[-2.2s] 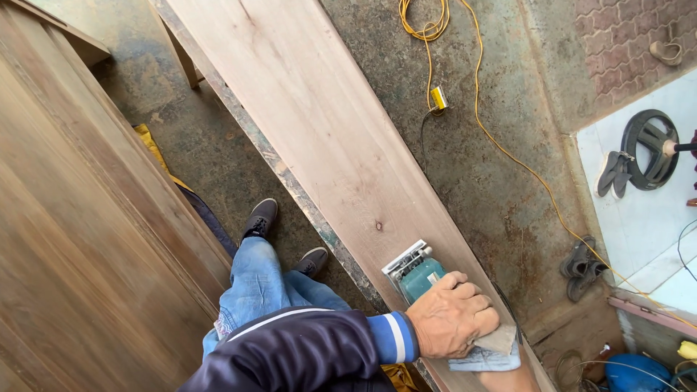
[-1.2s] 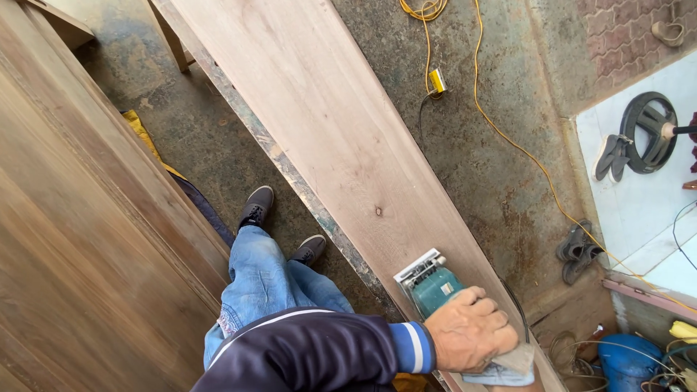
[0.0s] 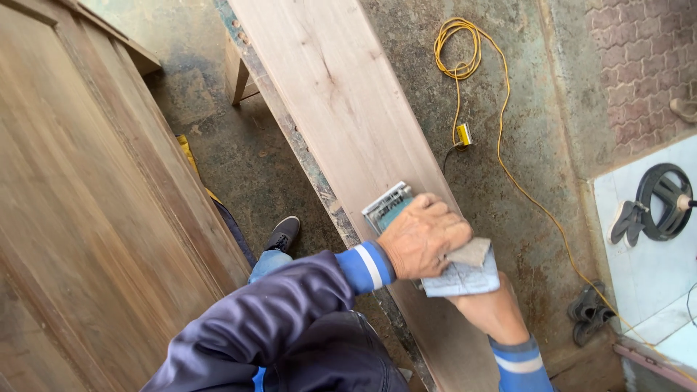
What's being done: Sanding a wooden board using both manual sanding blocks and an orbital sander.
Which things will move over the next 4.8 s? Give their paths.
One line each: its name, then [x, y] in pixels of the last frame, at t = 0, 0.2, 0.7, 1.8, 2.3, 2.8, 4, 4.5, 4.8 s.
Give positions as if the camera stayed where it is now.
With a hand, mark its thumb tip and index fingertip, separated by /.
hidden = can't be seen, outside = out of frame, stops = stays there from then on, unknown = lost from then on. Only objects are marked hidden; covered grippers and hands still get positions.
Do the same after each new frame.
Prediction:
teal orbital sander: [412, 237] [396, 209] [393, 194] [488, 349] outside [501, 360] [475, 328] [531, 375] [541, 370]
pale blue sanding block with sandpaper: [462, 272] [441, 232] [432, 206] outside outside outside [527, 362] outside outside
left hand: [451, 260]/[458, 241] [430, 222]/[440, 200] [414, 194]/[433, 170] outside/[556, 387] outside outside [511, 343]/[519, 331] outside outside
right hand: [436, 284]/[442, 264] [421, 250]/[427, 225] [410, 228]/[422, 199] outside/[527, 379] unknown

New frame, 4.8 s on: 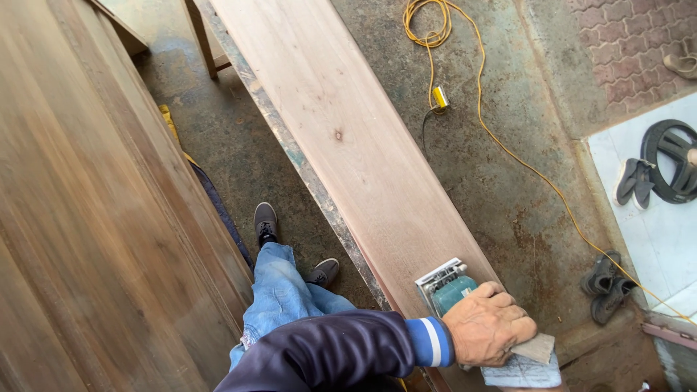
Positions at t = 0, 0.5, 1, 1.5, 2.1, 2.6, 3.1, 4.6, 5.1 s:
teal orbital sander: [460, 302] [434, 268] [423, 254] [446, 304] outside [494, 362] [433, 292] [445, 343] [454, 340]
pale blue sanding block with sandpaper: [525, 366] [486, 294] [466, 263] [499, 326] outside outside [482, 313] outside outside
left hand: [511, 349]/[522, 336] [475, 284]/[483, 264] [453, 248]/[460, 232] [488, 310]/[494, 295] outside outside/[554, 386] [471, 299]/[476, 282] [495, 378]/[495, 364] [508, 391]/[511, 373]

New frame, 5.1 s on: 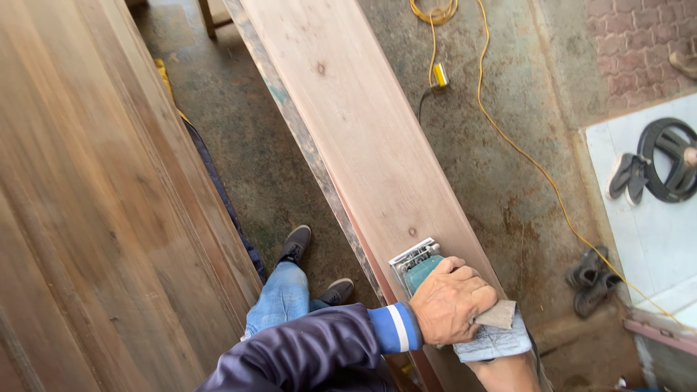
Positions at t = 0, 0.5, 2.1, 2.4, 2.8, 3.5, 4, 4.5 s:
teal orbital sander: [433, 285] [380, 209] [451, 248] [438, 246] [382, 162] [316, 80] [356, 146] [316, 53]
pale blue sanding block with sandpaper: [493, 334] [421, 215] [513, 297] [491, 272] [423, 170] [345, 67] [390, 148] [351, 31]
left hand: [479, 324]/[484, 305] [405, 207]/[406, 188] [501, 287]/[507, 277] [475, 263]/[484, 243] [408, 161]/[415, 138] [340, 51]/[341, 35] [380, 140]/[390, 116] [349, 12]/outside
right hand: [462, 348]/[475, 311] [398, 245]/[408, 213] unknown

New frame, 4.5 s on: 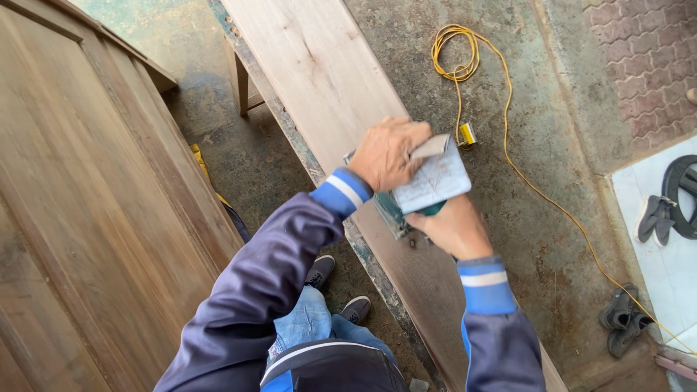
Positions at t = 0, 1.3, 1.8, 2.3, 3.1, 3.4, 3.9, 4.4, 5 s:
teal orbital sander: [392, 191] outside outside outside [496, 336] outside outside outside outside
pale blue sanding block with sandpaper: [432, 176] outside outside outside [493, 323] outside outside outside outside
left hand: [429, 156]/[422, 144] outside outside outside [499, 297]/[500, 287] [525, 367]/[529, 353] outside outside outside
right hand: [408, 216]/[413, 189] outside unknown

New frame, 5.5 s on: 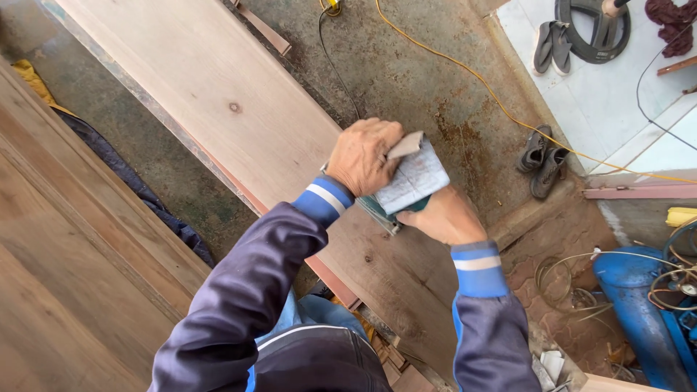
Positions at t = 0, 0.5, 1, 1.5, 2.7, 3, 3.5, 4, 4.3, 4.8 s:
teal orbital sander: [379, 191] [463, 254] [475, 276] [410, 200] [463, 299] [419, 263] [363, 239] [442, 305] [487, 347] [452, 331]
pale blue sanding block with sandpaper: [412, 176] [527, 279] [541, 318] [453, 205] [531, 350] [467, 293] [392, 248] [500, 351] outside outside
left hand: [406, 154]/[397, 144] [516, 263]/[512, 253] [526, 303]/[528, 289] [446, 189]/[440, 179] [516, 336]/[521, 318] [451, 277]/[451, 264] [375, 232]/[378, 214] [483, 330]/[482, 319] outside/[548, 384] [495, 376]/[504, 360]
right hand: [401, 216]/[408, 176] [498, 306]/[503, 278] [506, 335]/[516, 317] [430, 237]/[439, 205] [498, 358]/[505, 339] [440, 308]/[449, 279] [385, 274]/[398, 250] [469, 357]/[476, 338] outside [486, 387]/[492, 382]

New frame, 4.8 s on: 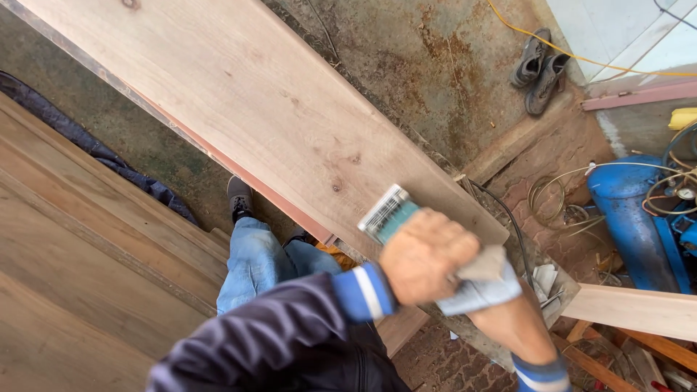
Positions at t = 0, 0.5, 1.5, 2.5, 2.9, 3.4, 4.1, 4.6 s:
teal orbital sander: [414, 237] [415, 271] [397, 228] [473, 297] [424, 248] [398, 236] [451, 274] [342, 200]
pale blue sanding block with sandpaper: [480, 283] [482, 328] [454, 263] [538, 369] [478, 300] [443, 285] [509, 342] [376, 193]
left hand: [457, 273]/[463, 253] [457, 319]/[465, 295] [433, 252]/[446, 224] [526, 355]/[547, 339] [452, 291]/[479, 264] [422, 273]/[439, 247] [495, 331]/[515, 311] [359, 173]/[352, 172]
right hand: [452, 289]/[457, 283] [470, 331]/[473, 325] [448, 273]/[460, 264] [533, 364]/[542, 347] [474, 305]/[481, 287] [448, 287]/[452, 273] [515, 345]/[518, 329] [382, 242]/[398, 213]

